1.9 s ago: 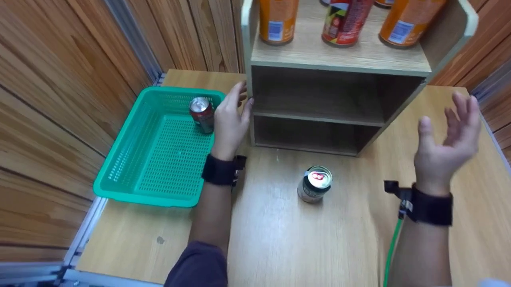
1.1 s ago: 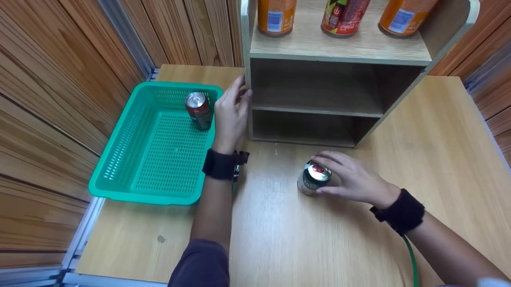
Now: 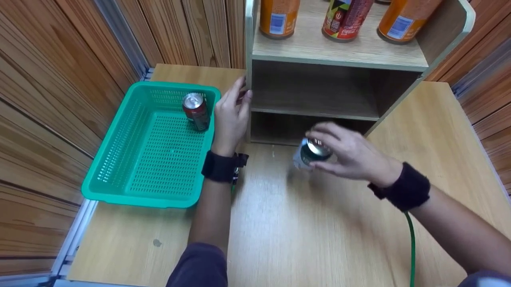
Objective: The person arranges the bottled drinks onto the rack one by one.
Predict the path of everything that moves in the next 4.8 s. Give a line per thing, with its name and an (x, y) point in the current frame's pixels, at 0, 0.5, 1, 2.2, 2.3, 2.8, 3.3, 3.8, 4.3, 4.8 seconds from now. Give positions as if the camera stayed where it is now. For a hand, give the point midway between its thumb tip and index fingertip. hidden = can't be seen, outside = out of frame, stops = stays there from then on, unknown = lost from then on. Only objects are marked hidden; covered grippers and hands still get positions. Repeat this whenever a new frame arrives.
green and white drink can: (311, 152) (296, 108) (288, 94) (276, 81) stops
right hand: (313, 150) (298, 101) (288, 87) (279, 63) (279, 63) (280, 64) (300, 71) (333, 84) (372, 90) unknown

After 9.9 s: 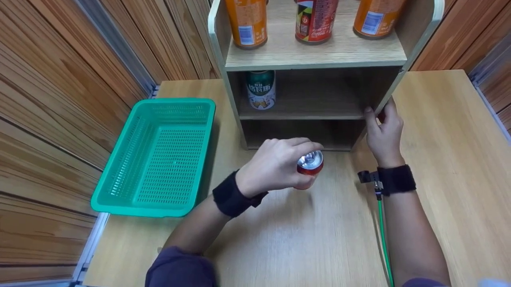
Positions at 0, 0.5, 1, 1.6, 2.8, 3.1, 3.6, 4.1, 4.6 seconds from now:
red drink can: (309, 167) (317, 170) (320, 175) (323, 178) (316, 180) stops
left hand: (323, 164) (330, 168) (332, 172) (334, 177) (265, 98) (234, 83) stops
right hand: (376, 98) (376, 99) (377, 99) (377, 99) (376, 99) (376, 99) (392, 100) (334, 154) (315, 176)

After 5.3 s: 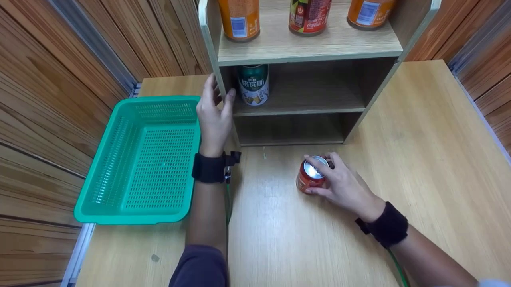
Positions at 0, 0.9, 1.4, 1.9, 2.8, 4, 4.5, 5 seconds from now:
red drink can: (312, 174) (328, 141) (340, 102) (340, 90) (339, 80) stops
right hand: (311, 175) (333, 142) (350, 97) (350, 83) (352, 64) stops

